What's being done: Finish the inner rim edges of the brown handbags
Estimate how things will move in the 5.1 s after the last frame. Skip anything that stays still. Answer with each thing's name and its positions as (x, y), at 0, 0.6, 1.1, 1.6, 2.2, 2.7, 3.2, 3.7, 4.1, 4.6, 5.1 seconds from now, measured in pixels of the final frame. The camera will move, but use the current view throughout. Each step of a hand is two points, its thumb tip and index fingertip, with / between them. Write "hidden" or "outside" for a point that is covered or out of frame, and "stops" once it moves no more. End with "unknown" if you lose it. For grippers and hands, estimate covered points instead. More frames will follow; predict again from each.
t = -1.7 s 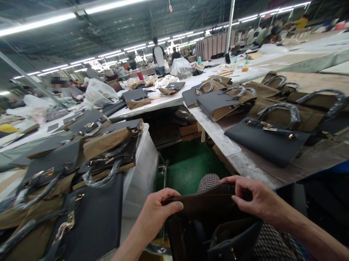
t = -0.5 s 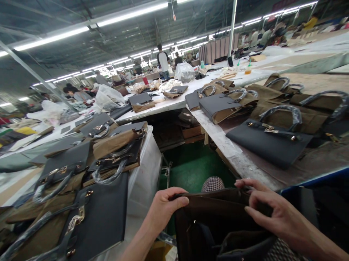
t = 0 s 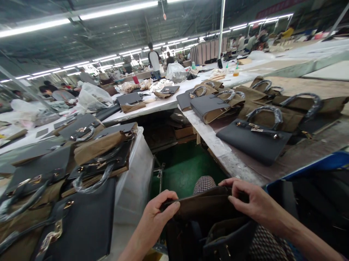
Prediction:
dark handbag with brown lining: (209, 227) (211, 225) (207, 229) (208, 237) (212, 231) (211, 228) (208, 229) (210, 233) (212, 234) (212, 235) (211, 240)
left hand: (178, 204)/(177, 210) (178, 205)/(177, 210) (178, 208)/(175, 210) (182, 216)/(184, 212) (177, 214)/(181, 210) (176, 214)/(182, 210) (176, 209)/(177, 215) (178, 207)/(170, 213) (184, 210)/(186, 209) (183, 223)/(182, 218) (173, 221)/(174, 225)
right hand: (230, 198)/(239, 203) (230, 193)/(236, 201) (228, 193)/(235, 202) (224, 193)/(232, 204) (224, 193)/(232, 203) (224, 196)/(234, 206) (223, 198)/(232, 209) (227, 198)/(236, 209) (229, 197)/(240, 208) (229, 199)/(239, 209) (227, 200)/(237, 210)

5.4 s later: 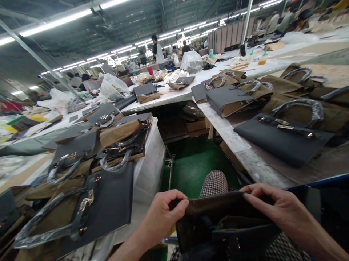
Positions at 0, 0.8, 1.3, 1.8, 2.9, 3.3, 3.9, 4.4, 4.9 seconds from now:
dark handbag with brown lining: (225, 228) (224, 228) (226, 218) (236, 218) (233, 220) (228, 209) (256, 224) (245, 220) (264, 222)
left hand: (188, 203)/(188, 210) (196, 208)/(196, 209) (207, 204)/(207, 193) (229, 199)/(229, 197) (228, 185)/(229, 185) (225, 184)/(232, 182) (207, 173)/(218, 176) (206, 182)/(215, 180) (221, 174)/(228, 171)
right hand: (245, 195)/(255, 207) (243, 193)/(252, 205) (238, 186)/(245, 196) (244, 187)/(250, 196) (234, 183)/(239, 190) (226, 231)/(219, 214) (330, 208)/(347, 252) (294, 249)/(267, 209) (325, 246)/(293, 218)

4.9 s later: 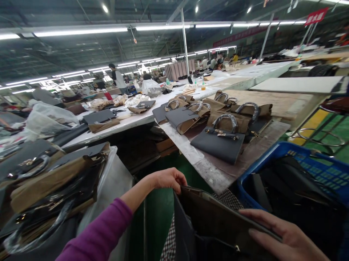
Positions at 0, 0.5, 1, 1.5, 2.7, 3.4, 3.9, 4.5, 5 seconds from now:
dark handbag with brown lining: (215, 231) (226, 240) (243, 252) (246, 255) (243, 252) (240, 253) (234, 246) (229, 247) (229, 249)
left hand: (180, 195)/(187, 190) (199, 208)/(210, 191) (227, 213)/(222, 209) (224, 208)/(218, 207) (221, 213)/(218, 210) (220, 210)/(217, 209) (219, 212)/(214, 208) (212, 204)/(212, 205) (214, 207)/(214, 193)
right hand: (248, 231)/(233, 216) (254, 242)/(239, 220) (276, 255)/(256, 229) (283, 249)/(266, 246) (274, 240)/(255, 226) (269, 238)/(273, 254) (249, 231)/(251, 246) (249, 235)/(247, 251) (245, 237)/(243, 251)

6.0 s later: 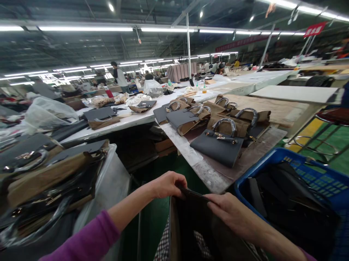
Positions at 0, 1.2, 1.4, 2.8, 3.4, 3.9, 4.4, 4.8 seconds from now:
dark handbag with brown lining: (206, 232) (208, 231) (207, 229) (212, 231) (210, 232) (213, 230) stops
left hand: (185, 200)/(185, 192) (192, 204)/(190, 199) (191, 202)/(191, 197) (193, 200)/(191, 200) (191, 202)/(193, 205) (194, 199)/(189, 192) (199, 197)/(194, 190) (194, 198)/(198, 199)
right hand: (207, 203)/(204, 213) (206, 204)/(203, 213) (206, 202)/(204, 210) (209, 202)/(207, 211) (208, 204)/(203, 212) (209, 204)/(203, 212) (201, 201)/(209, 207) (203, 199)/(205, 206)

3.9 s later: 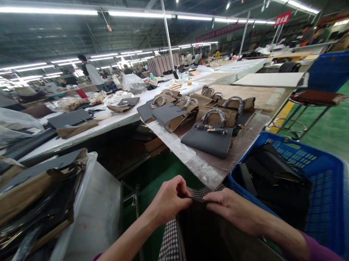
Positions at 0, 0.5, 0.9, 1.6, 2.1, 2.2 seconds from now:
left hand: (191, 203)/(185, 197) (196, 200)/(190, 193) (191, 203)/(196, 202) (190, 203)/(194, 204) (187, 202)/(189, 208) (185, 201)/(186, 205)
right hand: (208, 207)/(203, 216) (199, 205)/(208, 209) (201, 201)/(203, 208) (207, 200)/(203, 208) (199, 202)/(197, 207) (197, 201)/(197, 207)

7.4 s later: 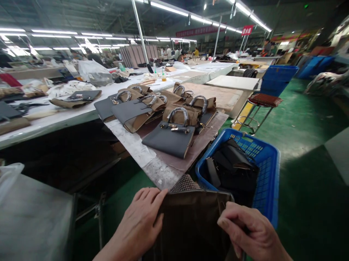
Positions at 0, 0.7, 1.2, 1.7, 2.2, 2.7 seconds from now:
dark handbag with brown lining: (192, 227) (205, 230) (204, 234) (204, 242) (205, 243) (208, 240)
left hand: (159, 211)/(169, 191) (201, 213)/(201, 214) (200, 213)/(197, 217) (199, 215)/(197, 218) (199, 214)/(197, 210) (200, 211)/(202, 212)
right hand: (220, 221)/(223, 233) (214, 202)/(210, 199) (211, 204)/(211, 204) (215, 210)/(213, 211) (217, 216)/(217, 218) (220, 210)/(219, 212)

